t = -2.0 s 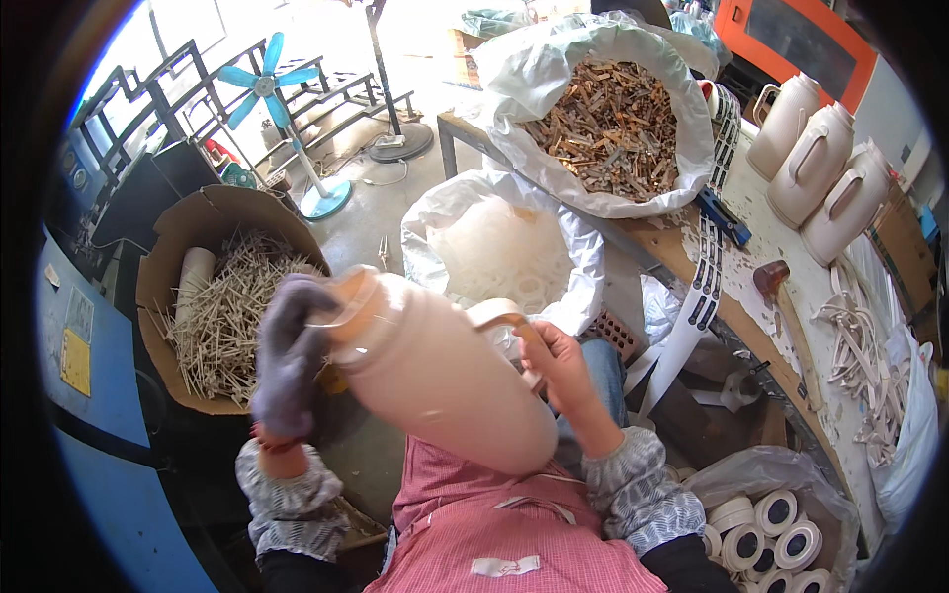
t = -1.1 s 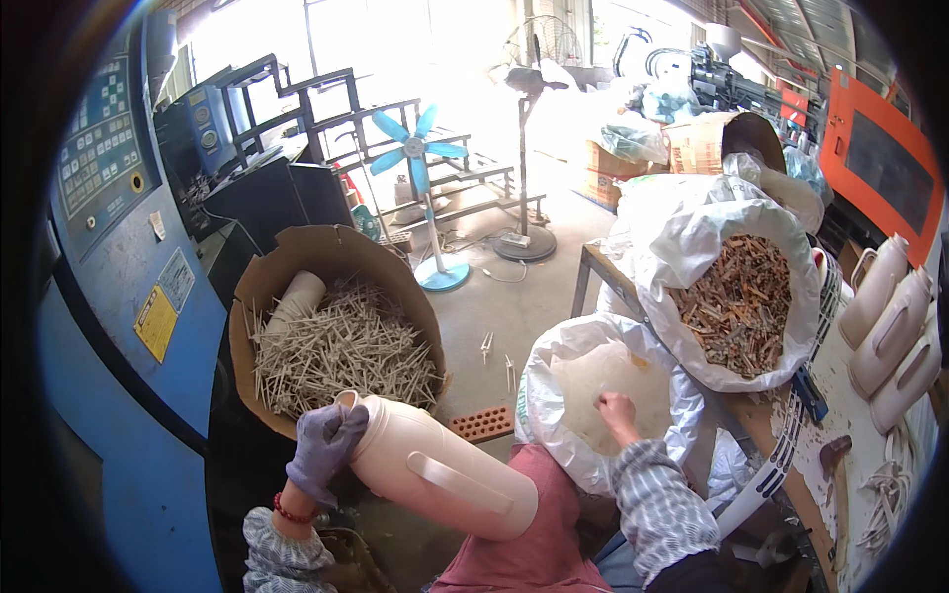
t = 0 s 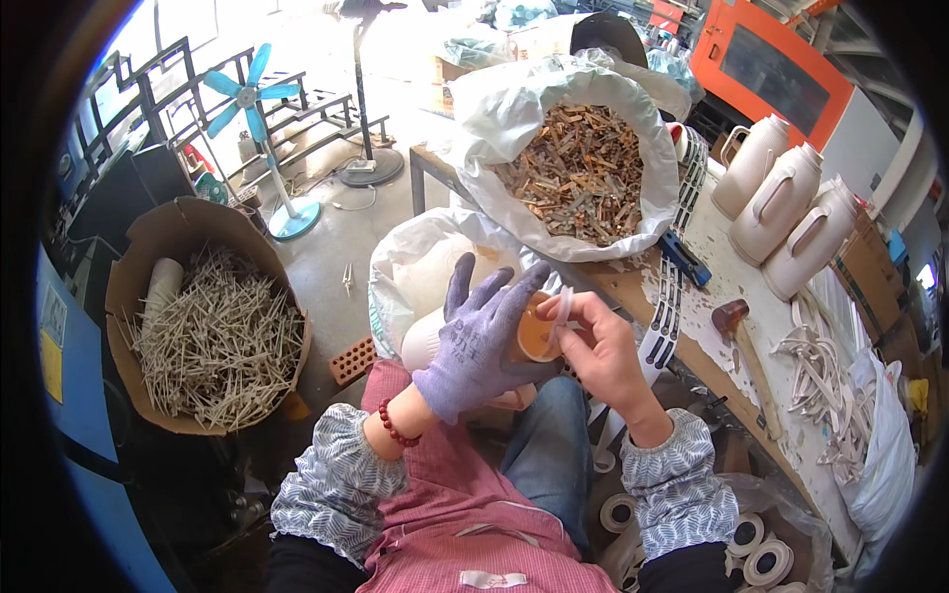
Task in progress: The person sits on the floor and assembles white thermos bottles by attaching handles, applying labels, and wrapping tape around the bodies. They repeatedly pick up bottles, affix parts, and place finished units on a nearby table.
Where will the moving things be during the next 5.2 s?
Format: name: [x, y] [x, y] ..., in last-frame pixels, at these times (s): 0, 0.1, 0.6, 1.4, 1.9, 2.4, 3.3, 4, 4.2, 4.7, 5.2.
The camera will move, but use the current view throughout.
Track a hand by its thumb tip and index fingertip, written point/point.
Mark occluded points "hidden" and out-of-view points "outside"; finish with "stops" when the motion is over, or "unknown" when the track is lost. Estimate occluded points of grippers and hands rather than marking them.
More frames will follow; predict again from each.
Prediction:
pale pink thermos bottle: [463, 338] [458, 337] [464, 350] [458, 476] [478, 488] [476, 495] [482, 461] [465, 471] [460, 474] [454, 464] [473, 451]
copper-colored handle trim strip: hidden hidden hidden hidden [571, 216] [460, 427] hidden hidden hidden hidden hidden
copper-colored handle trim strip: hidden hidden hidden hidden hidden hidden hidden [452, 418] [448, 445] [437, 491] hidden
left hand: [549, 361]/[541, 268] [544, 366]/[543, 269] [547, 388]/[565, 308] [341, 441]/[342, 422] [446, 431]/[449, 409] [452, 444]/[459, 428] [445, 481]/[452, 448] [441, 430]/[444, 414] [438, 458]/[438, 444] [430, 520]/[414, 480] [440, 500]/[443, 466]
right hand: [559, 326]/[549, 309] [550, 338]/[540, 328] [542, 368]/[538, 365] [583, 185]/[585, 180] [578, 231]/[575, 225] [477, 436]/[482, 426] [583, 184]/[577, 176] [464, 423]/[458, 412] [461, 450]/[454, 437] [453, 500]/[450, 493] [465, 500]/[466, 474]

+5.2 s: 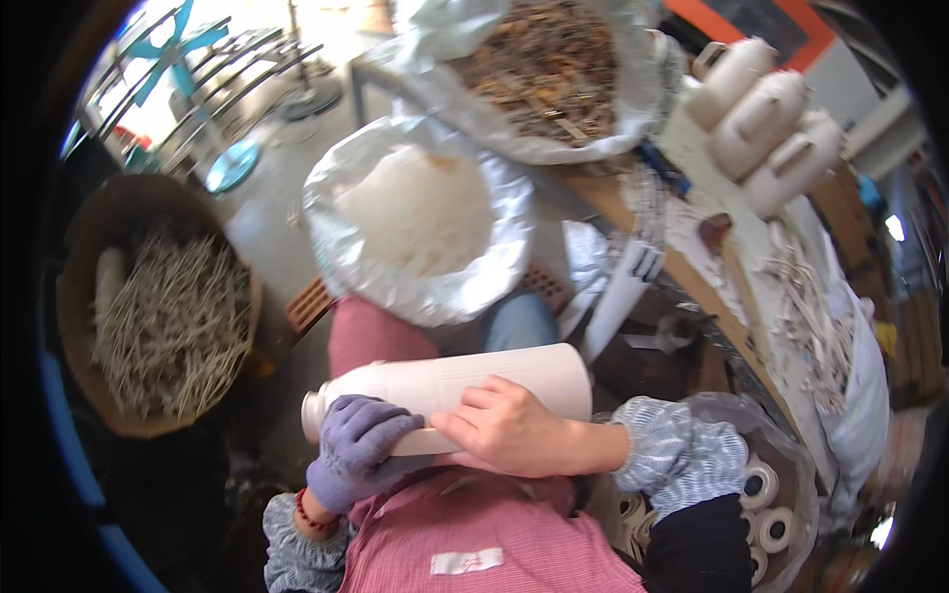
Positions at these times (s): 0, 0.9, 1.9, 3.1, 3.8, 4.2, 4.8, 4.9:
pale pink thermos bottle: [452, 397] [630, 305] [603, 303] [418, 336] [410, 367] [421, 314] [371, 342] [383, 407]
copper-colored handle trim strip: hidden [657, 244] [631, 230] hidden hidden [335, 245] hidden hidden
wooden-handled mallet: [733, 270] [714, 216] [739, 256] stops
round thermos base cap: hidden hidden hidden [568, 298] [522, 313] [575, 281] [518, 327] [493, 397]
left hand: [424, 460]/[421, 420] [560, 201]/[551, 200] [501, 231]/[525, 186] [322, 358]/[329, 339] [290, 460]/[276, 433] [240, 342]/[253, 333] [194, 360]/[201, 332] [250, 432]/[241, 402]
right hand: [452, 456]/[447, 426] [688, 226]/[691, 220] [734, 363]/[732, 374] [548, 375]/[564, 332] [515, 270]/[492, 275] [578, 265]/[570, 255] [490, 293]/[480, 299] [464, 323]/[458, 333]

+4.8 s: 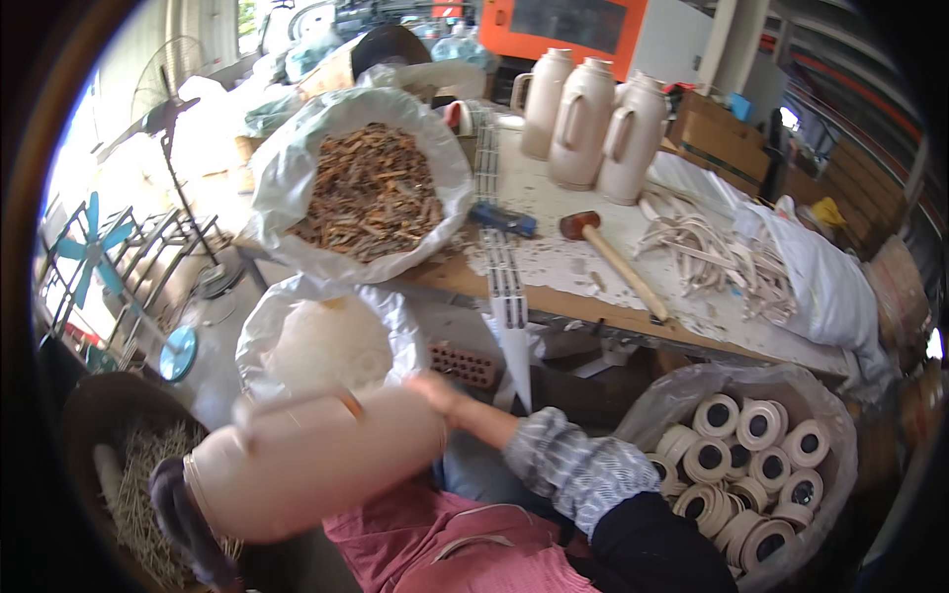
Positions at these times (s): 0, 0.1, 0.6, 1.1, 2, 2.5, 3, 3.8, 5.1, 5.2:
pale pink thermos bottle: [314, 463] [342, 507] [403, 445] [422, 437] [388, 481] [382, 500] [427, 531] [347, 471] hidden hidden
round thermos base cap: [433, 412] [449, 477] hidden hidden hidden hidden hidden hidden hidden hidden
U-shaped plastic carry handle: hidden hidden [657, 235] [653, 219] [421, 228] [362, 314] [346, 388] [130, 494] hidden hidden
left hand: [196, 502]/[196, 483] [238, 527]/[225, 507] [342, 487]/[339, 445] [380, 469]/[366, 457] [415, 539]/[404, 536] [384, 573]/[348, 528] [371, 496]/[380, 484] [275, 457]/[271, 436] outside outside
right hand: [397, 395]/[393, 403] [396, 427]/[397, 436] [640, 236]/[640, 240] [656, 225]/[655, 225] [447, 348]/[430, 347] [434, 426]/[420, 409] [452, 446]/[433, 433] [350, 376]/[335, 357] [537, 287]/[534, 276] [539, 280]/[538, 271]

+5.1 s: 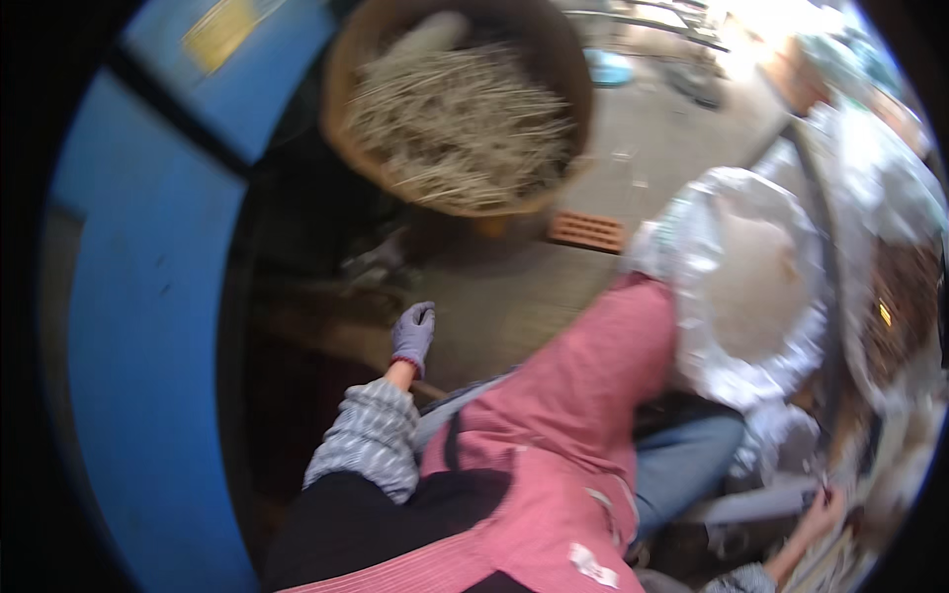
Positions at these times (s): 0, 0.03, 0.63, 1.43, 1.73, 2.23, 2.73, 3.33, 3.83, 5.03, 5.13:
pale pink thermos bottle: hidden hidden hidden [383, 331] [716, 351] [672, 402] [679, 395] [680, 398] [682, 400] [658, 296] [656, 294]
narrow black label sticker: hidden hidden hidden hidden [781, 492] [686, 394] [678, 387] [689, 386] [698, 380] hidden hidden
left hand: [425, 315]/[425, 309] [405, 329]/[403, 324] [386, 434]/[386, 419] [403, 300]/[386, 295] [766, 185]/[747, 162] [703, 315]/[722, 267] [692, 329]/[715, 301] [700, 338]/[726, 310] [690, 362]/[731, 296] [604, 222]/[592, 192] [595, 216]/[582, 192]
right hand: [818, 492]/[827, 487] [822, 491]/[829, 487] [840, 489]/[844, 488] [782, 439]/[787, 439] [768, 486]/[783, 490] [703, 409]/[703, 407] [702, 393]/[702, 395] [714, 392]/[712, 393] [716, 385]/[716, 385] [727, 308]/[730, 307] [726, 322]/[733, 322]

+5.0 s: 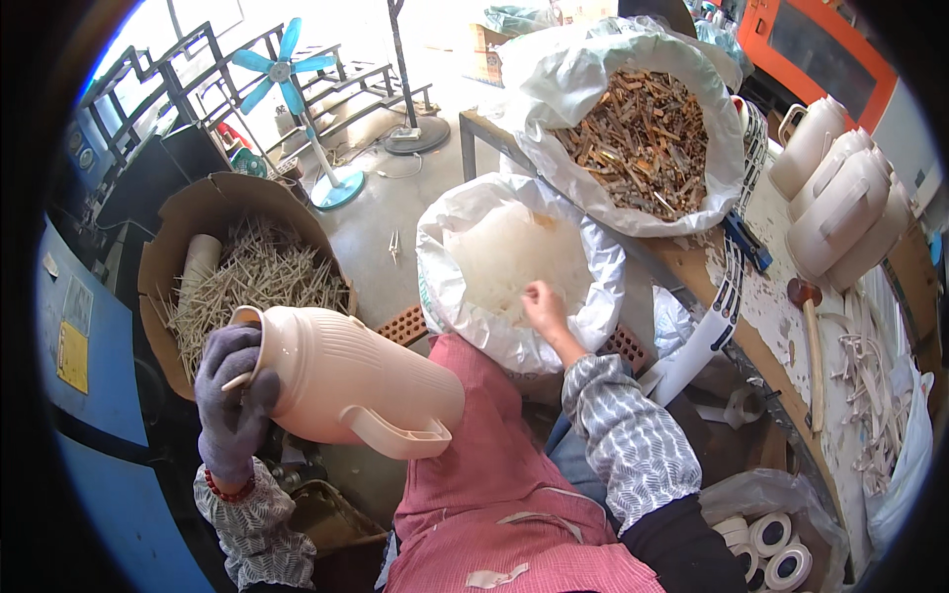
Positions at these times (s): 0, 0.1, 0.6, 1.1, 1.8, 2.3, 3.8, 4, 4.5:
pale pink thermos bottle: [353, 380] [355, 378] [196, 292] [506, 310] [524, 319] [528, 327] [544, 475] [540, 481] [534, 482]
translucent sealing ring: hidden hidden [560, 284] [660, 301] [603, 341] hidden hidden hidden hidden
copper-colored handle trim strip: hidden hidden hidden hidden hidden hidden [536, 357] [523, 386] [528, 412]
left hand: [277, 375]/[269, 361] [277, 373]/[267, 364] [193, 284]/[152, 254] [560, 350]/[580, 314] [602, 377]/[622, 290] [597, 387]/[640, 308] [523, 403]/[517, 362] [515, 405]/[516, 385] [516, 431]/[523, 393]
right hand: [518, 297]/[522, 293] [539, 301]/[546, 296] [558, 291]/[558, 295] [668, 299]/[650, 295] [603, 360]/[596, 352] [597, 367]/[594, 360] [534, 362]/[530, 336] [528, 385]/[521, 379] [548, 420]/[547, 409]

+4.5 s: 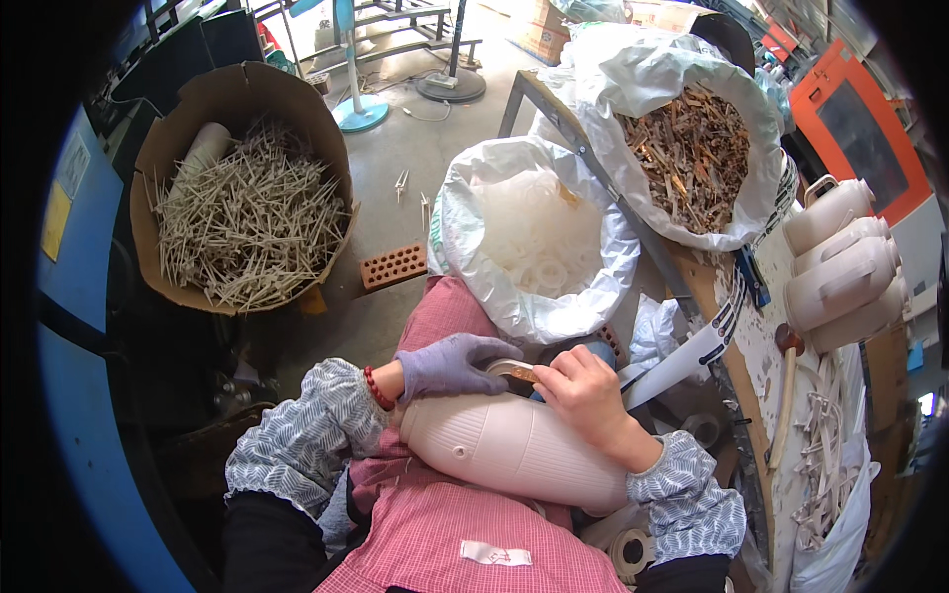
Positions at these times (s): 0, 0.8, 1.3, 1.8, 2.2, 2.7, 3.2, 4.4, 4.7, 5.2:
pale pink thermos bottle: [512, 448] [527, 448] [520, 420] [515, 435] [494, 431] [495, 427] [549, 434] [581, 355] [561, 323] [521, 356]
copper-colored handle trim strip: [523, 374] [542, 385] hidden hidden hidden hidden hidden [566, 275] [521, 235] [482, 272]
copper-colored handle trim strip: hidden hidden [687, 188] [548, 346] [490, 416] [482, 453] hidden hidden hidden hidden
round thermos base cap: hidden hidden hidden hidden hidden hidden hidden [628, 551] [610, 479] [673, 365]
left hand: [507, 391]/[520, 354] [524, 382]/[514, 376] [474, 435]/[493, 407] [499, 395]/[506, 355] [465, 459]/[477, 410] [455, 471]/[463, 429] [478, 418]/[494, 378] [467, 308]/[482, 314] [415, 281]/[444, 292] [363, 302]/[392, 315]
right hand: [541, 387]/[544, 375] [602, 289]/[606, 286] [690, 194]/[692, 188] [538, 347]/[539, 333] [503, 431]/[497, 417] [503, 468]/[495, 456] [546, 444]/[559, 413] [636, 553]/[640, 561] [618, 497]/[639, 473] [671, 392]/[676, 372]

